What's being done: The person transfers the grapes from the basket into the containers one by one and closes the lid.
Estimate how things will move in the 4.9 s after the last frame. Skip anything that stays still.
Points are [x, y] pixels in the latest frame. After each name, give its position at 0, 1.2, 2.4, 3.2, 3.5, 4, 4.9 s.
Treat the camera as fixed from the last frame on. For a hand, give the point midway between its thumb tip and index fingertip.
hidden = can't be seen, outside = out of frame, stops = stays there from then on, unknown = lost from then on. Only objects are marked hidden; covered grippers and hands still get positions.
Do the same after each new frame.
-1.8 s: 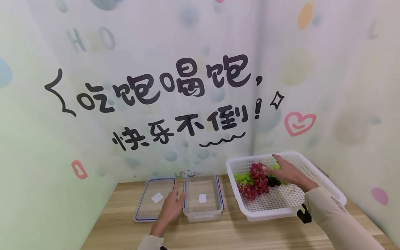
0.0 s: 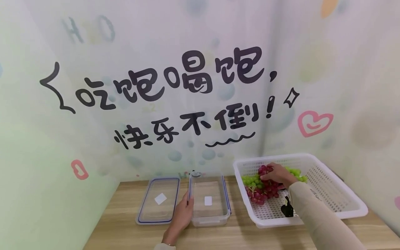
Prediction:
red grape bunch: [267, 177] [272, 173] [251, 164] [231, 168] [223, 171] [215, 176] [205, 183]
right hand: [263, 172] [266, 163] [248, 152] [229, 157] [222, 160] [214, 165] [204, 173]

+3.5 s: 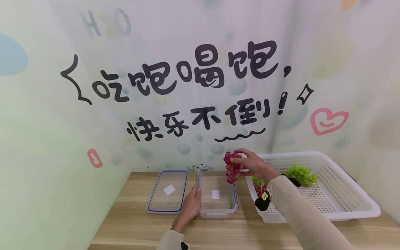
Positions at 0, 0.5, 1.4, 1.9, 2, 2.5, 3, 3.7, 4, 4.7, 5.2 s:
red grape bunch: [232, 167] [224, 171] [214, 178] [210, 182] [210, 182] [208, 184] stops
right hand: [231, 155] [222, 160] [213, 167] [209, 171] [208, 172] [207, 173] [209, 173] [212, 172] [218, 167] [236, 157] [250, 156]

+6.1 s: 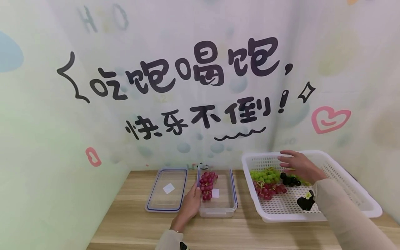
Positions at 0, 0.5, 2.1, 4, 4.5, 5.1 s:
green grape bunch: [303, 179] [303, 179] [303, 179] hidden hidden [299, 163]
right hand: [278, 155] [290, 153] [300, 162] unknown

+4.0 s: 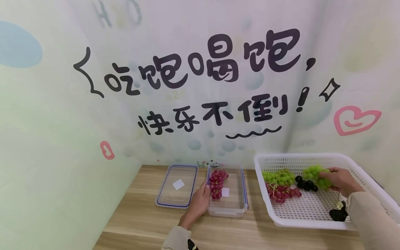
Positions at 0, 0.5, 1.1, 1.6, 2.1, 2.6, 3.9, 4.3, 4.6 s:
green grape bunch: hidden hidden [319, 167] [316, 163] [313, 159] [306, 156] [281, 147] [272, 145] [264, 144]

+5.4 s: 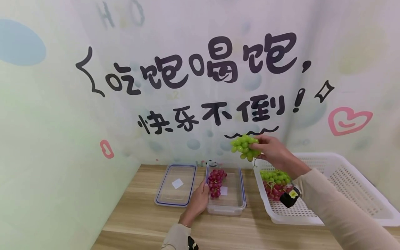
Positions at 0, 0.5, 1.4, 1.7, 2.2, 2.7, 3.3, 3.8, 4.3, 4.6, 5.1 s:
green grape bunch: [246, 147] [238, 153] [228, 166] [226, 171] [224, 180] [224, 186] [224, 191] [222, 196] stops
right hand: [248, 143] [239, 149] [230, 163] [228, 167] [227, 176] [226, 181] [226, 186] [224, 189] [225, 189] [226, 187] [229, 179]

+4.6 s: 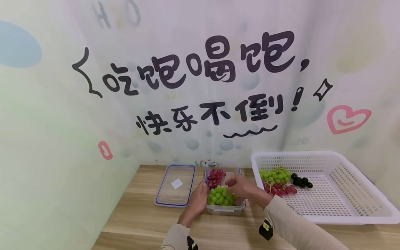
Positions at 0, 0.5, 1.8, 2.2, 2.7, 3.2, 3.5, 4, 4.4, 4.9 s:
right hand: [225, 187] [228, 179] [265, 160] [279, 159] [293, 160] [297, 165] [295, 168] [293, 172] [293, 174] [293, 179]

